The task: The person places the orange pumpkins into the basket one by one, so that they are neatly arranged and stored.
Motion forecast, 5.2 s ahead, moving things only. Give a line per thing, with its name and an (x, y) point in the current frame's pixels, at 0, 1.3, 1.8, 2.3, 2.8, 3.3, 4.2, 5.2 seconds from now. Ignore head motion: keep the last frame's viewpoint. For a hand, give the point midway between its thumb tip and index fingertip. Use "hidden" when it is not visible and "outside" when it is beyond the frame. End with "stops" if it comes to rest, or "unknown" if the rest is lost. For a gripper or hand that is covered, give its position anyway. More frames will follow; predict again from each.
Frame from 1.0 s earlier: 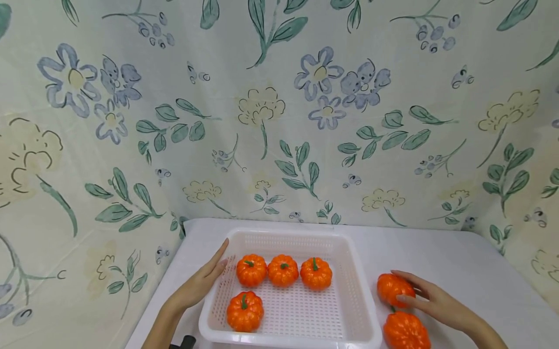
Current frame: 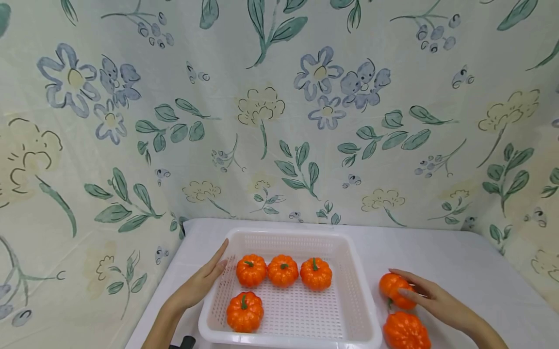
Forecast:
small orange pumpkin: (397, 291) (400, 287) (397, 288) (396, 288) (390, 273) (378, 258) (311, 272) (283, 305)
right hand: (399, 283) (407, 281) (411, 282) (398, 283) (390, 269) (378, 255) (305, 272) (280, 307)

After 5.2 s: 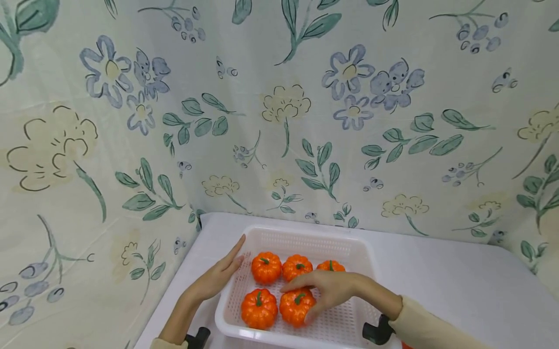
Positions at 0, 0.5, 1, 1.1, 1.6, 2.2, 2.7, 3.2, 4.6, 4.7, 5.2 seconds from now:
small orange pumpkin: (426, 347) (426, 347) (426, 347) (426, 347) (426, 347) (426, 347) (426, 345) (423, 325) (422, 307) stops
right hand: (296, 308) (298, 311) (296, 310) (297, 305) (350, 267) (421, 306) (425, 334) (423, 313) (423, 304) (425, 304) (427, 310)

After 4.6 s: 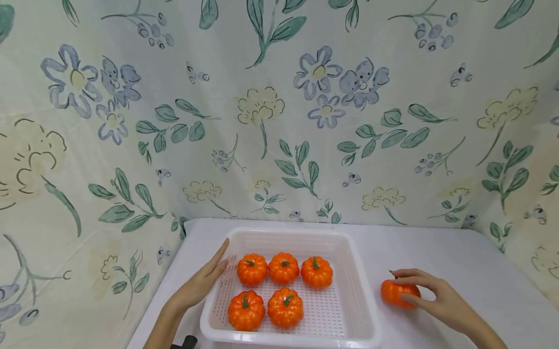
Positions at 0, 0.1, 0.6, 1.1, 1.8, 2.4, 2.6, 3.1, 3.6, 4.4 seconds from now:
small orange pumpkin: (400, 294) (400, 294) (400, 296) (401, 301) (395, 298) (378, 257) (370, 252) (336, 270) (320, 293) (321, 310)
right hand: (401, 291) (403, 291) (406, 296) (412, 297) (397, 293) (380, 255) (371, 251) (336, 269) (320, 293) (321, 316)

